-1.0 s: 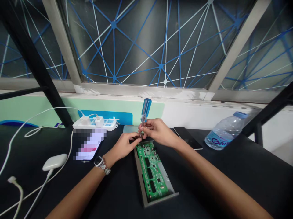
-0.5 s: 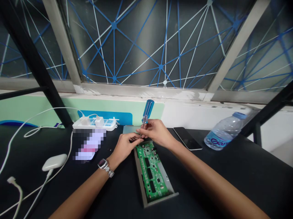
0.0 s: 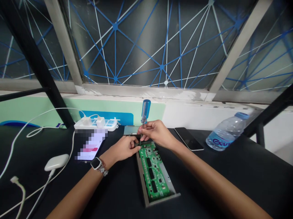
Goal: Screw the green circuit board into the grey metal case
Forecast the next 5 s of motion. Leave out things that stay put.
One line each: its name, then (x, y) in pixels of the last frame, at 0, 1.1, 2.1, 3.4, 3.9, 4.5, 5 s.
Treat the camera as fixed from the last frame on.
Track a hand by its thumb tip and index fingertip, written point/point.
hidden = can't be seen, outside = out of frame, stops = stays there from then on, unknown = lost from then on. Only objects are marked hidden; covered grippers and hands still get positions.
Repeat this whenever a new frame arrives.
blue-handled screwdriver: (144, 117) (143, 117) (146, 117) (184, 147) stops
left hand: (140, 148)/(136, 148) (144, 138)/(145, 139) (144, 139)/(145, 138) (143, 159)/(144, 155) (143, 157)/(144, 159) stops
right hand: (137, 131)/(139, 133) (139, 130)/(142, 129) (140, 130)/(141, 129) (169, 150)/(174, 148) (170, 150)/(175, 149) stops

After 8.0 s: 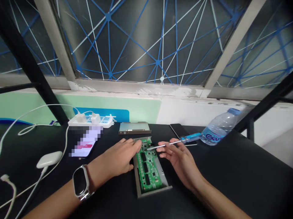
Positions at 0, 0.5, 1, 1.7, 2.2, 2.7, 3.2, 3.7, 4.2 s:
blue-handled screwdriver: (180, 141) (201, 134) (192, 133) (149, 113) stops
grey metal case with green circuit board: (150, 166) (149, 173) (147, 175) (146, 165) stops
left hand: (131, 165)/(137, 155) (162, 175)/(159, 169) (143, 141)/(146, 141) (139, 138)/(144, 138) (141, 138)/(145, 136) (144, 135)/(149, 135) stops
right hand: (167, 143)/(172, 142) (184, 133)/(190, 132) (175, 135)/(180, 134) (143, 121)/(145, 124) (144, 124)/(145, 126) (144, 122)/(147, 122) (141, 114)/(151, 119) (141, 116)/(147, 119) (143, 114)/(151, 119)

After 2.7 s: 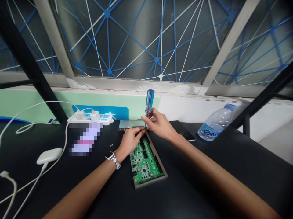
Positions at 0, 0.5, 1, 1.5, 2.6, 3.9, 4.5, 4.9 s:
right hand: (143, 117)/(147, 117) (141, 110)/(150, 115) (141, 112)/(147, 115) (143, 110)/(150, 115) (146, 119)/(147, 121) (148, 121)/(145, 122) (143, 121)/(144, 122) (146, 121)/(148, 122)

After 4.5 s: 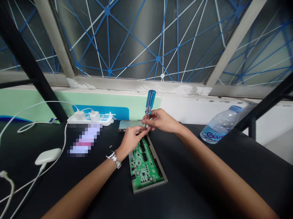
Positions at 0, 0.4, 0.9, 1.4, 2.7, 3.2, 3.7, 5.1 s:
blue-handled screwdriver: (148, 111) (147, 111) (146, 111) (146, 110) (141, 112) (172, 113) (177, 138) (169, 139)
small screw: hidden hidden hidden hidden hidden (144, 137) (143, 146) (139, 146)
left hand: (148, 131)/(150, 131) (145, 131)/(145, 131) (148, 131)/(149, 131) (145, 132)/(145, 131) (143, 132)/(143, 132) (134, 141)/(137, 141) (135, 151)/(136, 149) (136, 147)/(137, 148)
right hand: (143, 122)/(144, 123) (146, 123)/(148, 124) (143, 124)/(143, 124) (146, 124)/(147, 123) (143, 125)/(143, 127) (157, 124)/(159, 124) (161, 140)/(168, 139) (160, 139)/(163, 141)

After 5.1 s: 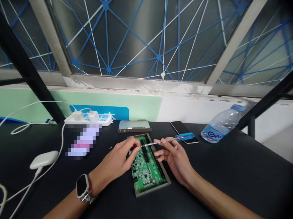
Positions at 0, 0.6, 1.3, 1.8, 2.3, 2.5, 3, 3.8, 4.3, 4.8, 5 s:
blue-handled screwdriver: (172, 139) (172, 140) (170, 141) (171, 139) (177, 133) (175, 122) (137, 108) (140, 111) stops
left hand: (138, 148)/(139, 150) (110, 144)/(111, 146) (113, 149)/(116, 147) (116, 145)/(120, 145) (132, 135)/(137, 137) (135, 136)/(140, 138) (136, 135)/(141, 132) (138, 136)/(141, 136) stops
right hand: (163, 140)/(165, 142) (162, 140)/(164, 142) (160, 142)/(163, 144) (160, 142)/(163, 143) (163, 138)/(168, 140) (159, 132)/(165, 134) (132, 121)/(136, 122) (135, 126)/(136, 126) (132, 114)/(143, 119) (133, 112)/(146, 120) (132, 113)/(147, 120)

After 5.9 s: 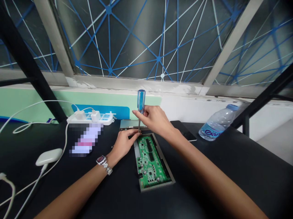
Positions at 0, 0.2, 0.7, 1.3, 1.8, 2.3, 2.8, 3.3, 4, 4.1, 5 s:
right hand: (135, 111)/(145, 119) (136, 112)/(145, 118) (136, 111)/(148, 116) (138, 112)/(143, 118) (138, 121)/(140, 121) (138, 123)/(140, 124) (136, 124)/(137, 126) (139, 123)/(140, 123) (134, 122)/(140, 125) (136, 123)/(141, 123) (133, 123)/(137, 126)

